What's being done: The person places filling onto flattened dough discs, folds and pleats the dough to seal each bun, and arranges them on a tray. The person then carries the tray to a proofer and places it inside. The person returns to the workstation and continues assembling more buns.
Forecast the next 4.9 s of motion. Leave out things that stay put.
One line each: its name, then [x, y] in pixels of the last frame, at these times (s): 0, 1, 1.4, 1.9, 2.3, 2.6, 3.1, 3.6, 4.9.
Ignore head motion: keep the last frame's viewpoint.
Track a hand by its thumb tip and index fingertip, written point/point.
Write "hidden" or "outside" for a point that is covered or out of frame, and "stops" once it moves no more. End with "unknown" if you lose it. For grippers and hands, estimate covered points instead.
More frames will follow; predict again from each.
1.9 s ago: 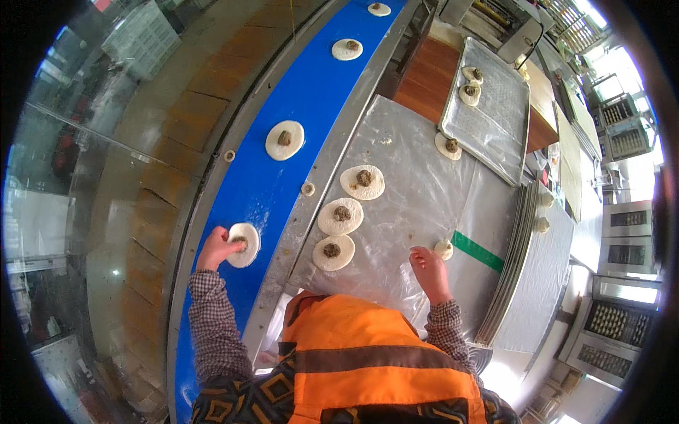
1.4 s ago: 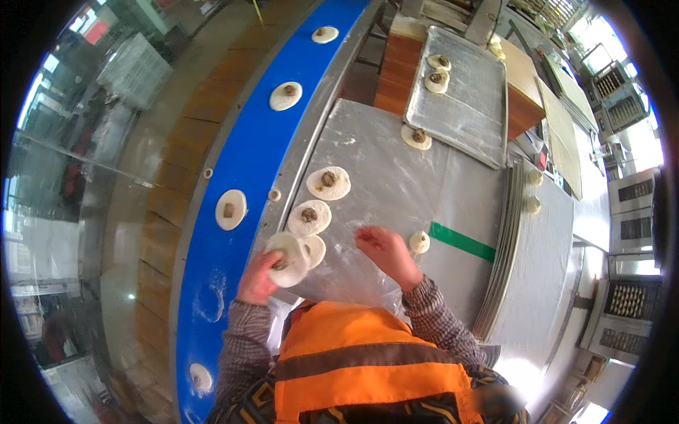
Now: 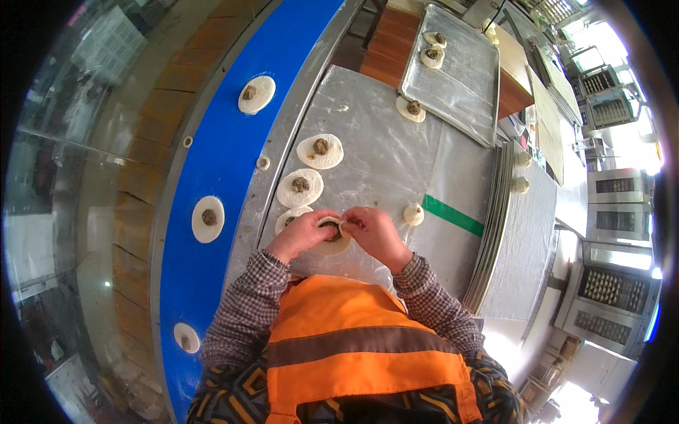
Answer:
dough disc with filling, pleated into a bun: [332, 233] [336, 232] [342, 230] [339, 233] [333, 223] [333, 225] [348, 194] [357, 204] [374, 222]
lump of brown filling: hidden outside outside outside outside outside outside [221, 145] [341, 217]
left hand: [337, 229]/[341, 220] [342, 227]/[347, 221] [343, 233]/[345, 230] [343, 233]/[345, 228] [334, 216]/[340, 213] [337, 219]/[340, 217] [268, 168]/[262, 158] [226, 163]/[220, 157] [358, 204]/[376, 209]
right hand: [346, 225]/[346, 220] [354, 233]/[353, 228] [353, 229]/[353, 221] [350, 228]/[350, 221] [346, 225]/[346, 219] [342, 223]/[342, 215] [365, 191]/[359, 182] [374, 200]/[369, 192] [390, 220]/[395, 213]

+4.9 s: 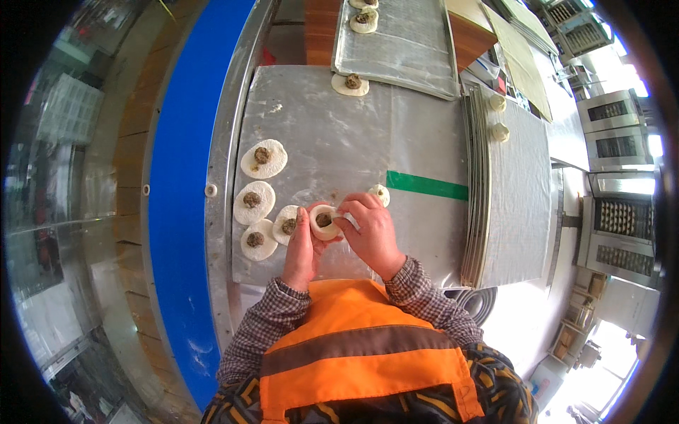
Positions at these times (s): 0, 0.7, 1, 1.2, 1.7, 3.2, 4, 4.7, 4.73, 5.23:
dough disc with filling, pleated into a bun: [325, 222] [301, 235] [296, 240] [289, 242] [290, 246] [290, 212] [344, 168] [405, 192] [421, 193] [525, 126]
left hand: [302, 209]/[327, 206] [283, 216]/[308, 221] [281, 219]/[301, 225] [277, 218]/[297, 224] [279, 223]/[300, 228] [273, 187]/[297, 200] [324, 133]/[348, 152] [398, 148]/[416, 164] [406, 148]/[421, 161] [365, 127]/[366, 131]
right hand: [343, 215]/[345, 206] [314, 234]/[315, 226] [308, 239]/[309, 229] [303, 240]/[304, 232] [304, 247]/[304, 238] [348, 126]/[348, 119] [362, 149]/[358, 145] [424, 213]/[437, 175] [425, 217]/[437, 175] [517, 126]/[523, 117]

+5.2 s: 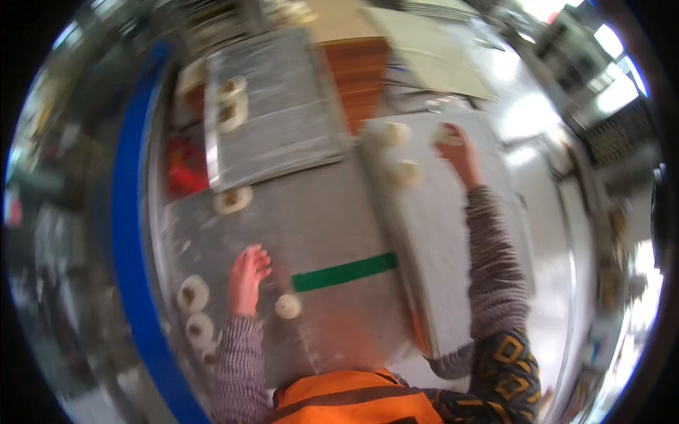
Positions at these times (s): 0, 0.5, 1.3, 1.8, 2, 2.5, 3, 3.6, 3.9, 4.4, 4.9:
dough disc with filling, pleated into a bun: [233, 198] [238, 201] [229, 258] [226, 307] [221, 314] [202, 352] [223, 375] [230, 373] [235, 375] [232, 371] [237, 376]
left hand: [248, 247]/[258, 244] [234, 194]/[226, 204] [225, 254]/[234, 246] [228, 300]/[234, 291] [224, 307]/[227, 295] [212, 340]/[209, 326] [233, 366]/[237, 352] [234, 362]/[240, 350] [243, 366]/[248, 353] [243, 364]/[243, 351] [248, 371]/[247, 358]
right hand: [434, 144]/[440, 127] [291, 178]/[285, 179] [291, 161]/[282, 168] [291, 167]/[287, 175] [251, 215]/[253, 222] [210, 335]/[209, 328] [226, 364]/[225, 355] [236, 363]/[239, 357] [243, 363]/[244, 358] [239, 365]/[239, 359] [247, 368]/[248, 363]

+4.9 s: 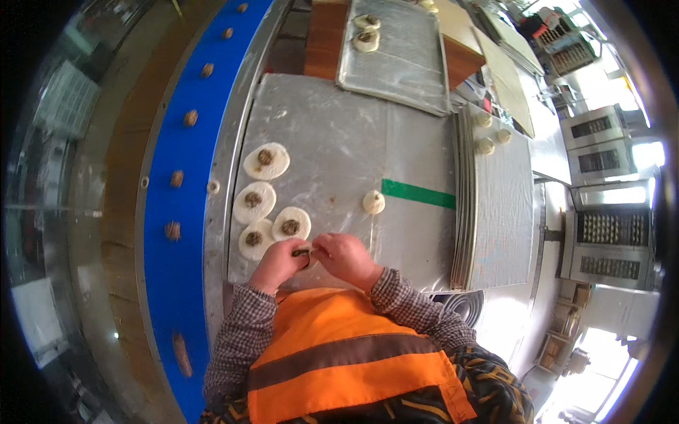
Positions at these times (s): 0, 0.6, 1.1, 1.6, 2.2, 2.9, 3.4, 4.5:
dough disc with filling, pleated into a bun: [304, 255] [308, 243] [309, 244] [304, 247] [292, 250] [300, 266] [297, 273] [281, 263]
left hand: [308, 257]/[308, 245] [311, 241]/[314, 232] [308, 240]/[311, 231] [297, 236]/[305, 226] [274, 224]/[299, 234] [291, 240]/[308, 250] [280, 245]/[302, 258] [267, 241]/[289, 253]
right hand: [315, 251]/[316, 246] [323, 243]/[323, 233] [320, 242]/[318, 240] [315, 240]/[314, 237] [307, 246]/[305, 239] [317, 260]/[311, 256] [309, 275]/[305, 267] [307, 229]/[310, 226]

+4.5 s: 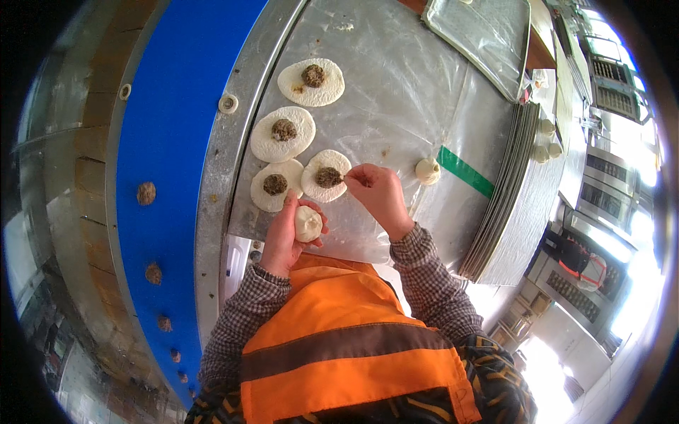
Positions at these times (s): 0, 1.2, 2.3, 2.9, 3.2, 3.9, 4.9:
pleated bun: [428, 171] [428, 171] [425, 170] [337, 221] [302, 241] [400, 234] [524, 221]
dough disc with filling, pleated into a bun: [308, 224] [525, 202] [531, 184] stops
left hand: [291, 190]/[317, 208] [395, 173]/[390, 163] [361, 197]/[358, 183] [328, 205]/[343, 202] [275, 220]/[304, 220] [381, 192]/[401, 212] [324, 180]/[302, 170]
right hand: [346, 183]/[348, 179] [517, 204]/[528, 195] [427, 170]/[431, 166] [367, 197]/[367, 186] [338, 173]/[341, 168] [411, 253]/[422, 232] [516, 223]/[528, 210]

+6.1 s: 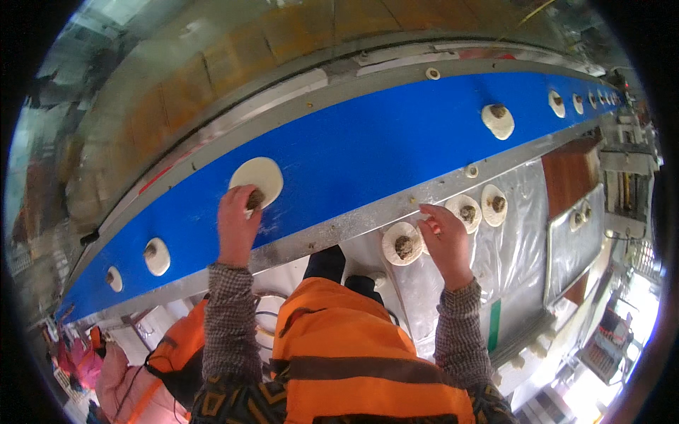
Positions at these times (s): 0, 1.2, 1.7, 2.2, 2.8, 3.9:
dough disc with filling: [257, 183] [149, 247] [381, 277] [428, 283] [430, 283] [507, 220]
dough disc with filling: [498, 121] [336, 170] [448, 242] [464, 264] stops
flat dough disc: [494, 205] [494, 205] [494, 205] [494, 205] [494, 205] [576, 245]
lump of brown filling: [498, 204] [498, 204] [498, 204] [497, 205] [495, 213] [551, 118]
left hand: [256, 208]/[250, 188] [150, 255]/[136, 241] [373, 277]/[382, 259] [429, 290]/[430, 275] [432, 290]/[432, 276] [513, 219]/[509, 211]
right hand: [421, 223]/[422, 207] [334, 178]/[350, 160] [445, 251]/[456, 224] [487, 213]/[493, 197] [477, 221]/[480, 207] [578, 242]/[581, 237]

